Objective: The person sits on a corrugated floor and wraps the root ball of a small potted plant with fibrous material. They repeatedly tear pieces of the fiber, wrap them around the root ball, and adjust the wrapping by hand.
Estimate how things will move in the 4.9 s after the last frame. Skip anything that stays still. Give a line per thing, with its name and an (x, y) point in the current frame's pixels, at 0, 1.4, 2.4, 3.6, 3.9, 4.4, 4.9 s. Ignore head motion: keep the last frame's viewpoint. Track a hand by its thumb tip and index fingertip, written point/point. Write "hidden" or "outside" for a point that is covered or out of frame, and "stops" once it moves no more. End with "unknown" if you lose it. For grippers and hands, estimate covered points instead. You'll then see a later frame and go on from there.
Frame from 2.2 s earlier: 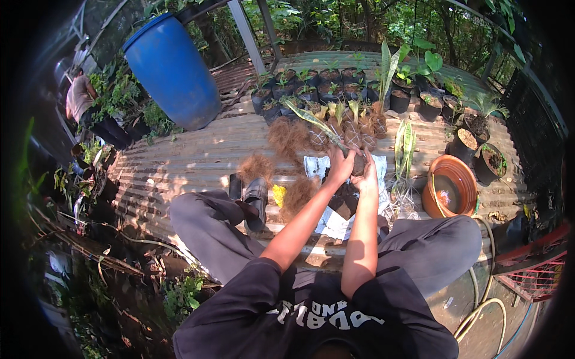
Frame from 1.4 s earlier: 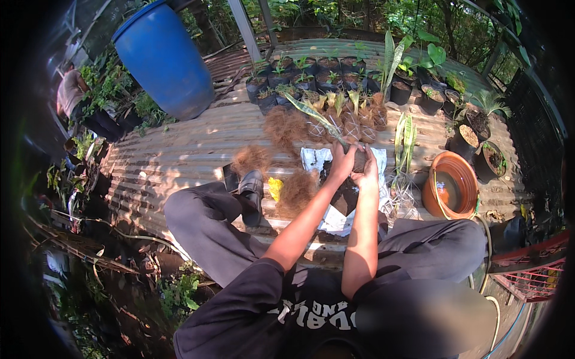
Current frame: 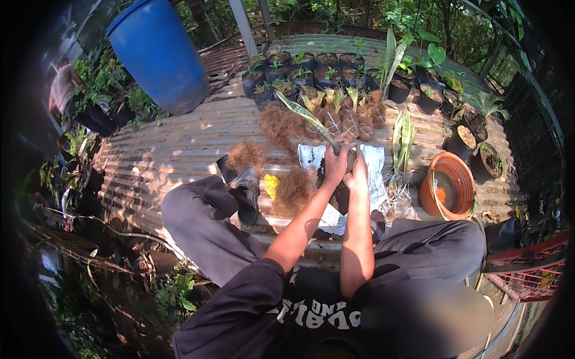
snake plant with soil root ball: (346, 156) (352, 152) (354, 154) (304, 154) (298, 152) (308, 154) (314, 152)
left hand: (345, 143)/(347, 143) (351, 134)/(354, 143) (364, 146)/(365, 149) (298, 139)/(303, 142) (290, 139)/(296, 143) (304, 139)/(309, 143) (301, 139)/(316, 142)
right hand: (358, 148)/(345, 146) (364, 140)/(352, 138) (361, 145)/(354, 143) (327, 177)/(341, 165) (324, 184)/(338, 170) (327, 182)/(342, 184) (345, 165)/(345, 177)

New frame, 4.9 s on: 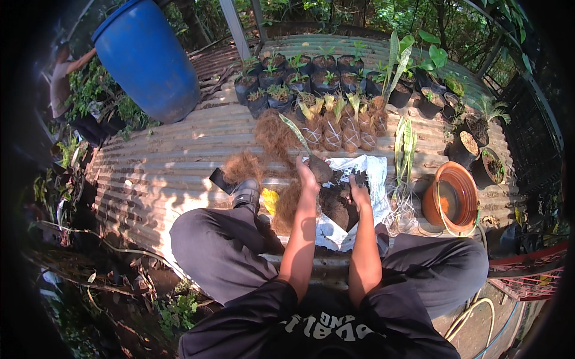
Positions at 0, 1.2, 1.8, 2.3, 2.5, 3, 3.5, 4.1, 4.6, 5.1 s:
snake plant with soil root ball: (317, 166) (324, 163) (325, 164) (322, 162) (322, 162) (322, 162) (323, 161) (322, 160) (323, 164) (329, 167)
left hand: (303, 152)/(320, 155) (314, 147)/(324, 150) (314, 147)/(324, 151) (311, 147)/(321, 150) (311, 147)/(321, 151) (311, 149)/(322, 150) (310, 147)/(322, 149) (307, 147)/(318, 149) (313, 146)/(322, 151) (324, 148)/(329, 152)
right hand: (350, 178)/(350, 189) (364, 172)/(358, 173) (367, 168)/(358, 176) (354, 172)/(351, 172) (352, 173)/(355, 171) (368, 166)/(358, 172) (369, 167)/(358, 171) (364, 167)/(356, 165) (361, 165)/(354, 161) (358, 168)/(357, 161)

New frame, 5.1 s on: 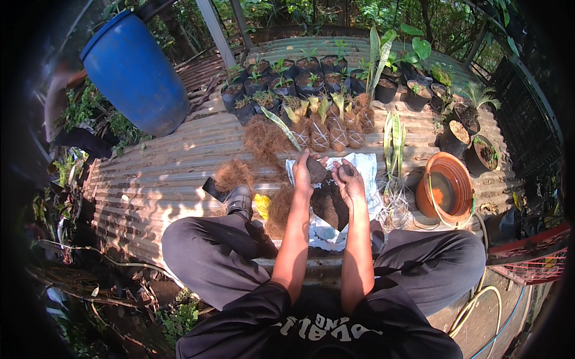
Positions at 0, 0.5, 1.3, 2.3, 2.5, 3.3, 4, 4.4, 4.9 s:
snake plant with soil root ball: (314, 168) (324, 164) (329, 173) (331, 168) (327, 169) (325, 171) (321, 172) (325, 167) (328, 169)
left hand: (306, 150)/(312, 154) (319, 152)/(326, 152) (319, 155)/(319, 150) (308, 158)/(328, 153) (304, 160)/(322, 156) (299, 160)/(326, 158) (287, 163)/(320, 159) (293, 156)/(326, 152) (289, 161)/(320, 155)
right hand: (342, 166)/(341, 160) (328, 163)/(331, 154) (332, 159)/(325, 159) (318, 161)/(323, 157) (318, 160)/(321, 161) (314, 164)/(318, 165) (311, 168)/(312, 167) (322, 158)/(323, 156) (317, 160)/(320, 160)

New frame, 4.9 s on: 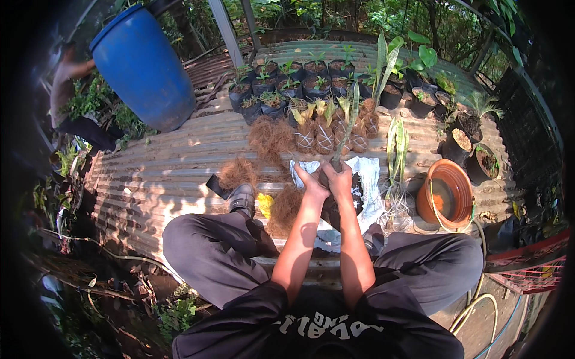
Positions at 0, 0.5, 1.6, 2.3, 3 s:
snake plant with soil root ball: (332, 171) (329, 173) (335, 164) (322, 161) (298, 156)
left hand: (293, 162)/(324, 157) (295, 164)/(328, 161) (292, 155)/(330, 151) (310, 140)/(327, 147) (282, 137)/(301, 142)
right hand: (321, 162)/(324, 162) (320, 169)/(322, 169) (326, 154)/(328, 156) (352, 146)/(345, 147) (332, 175)/(336, 175)

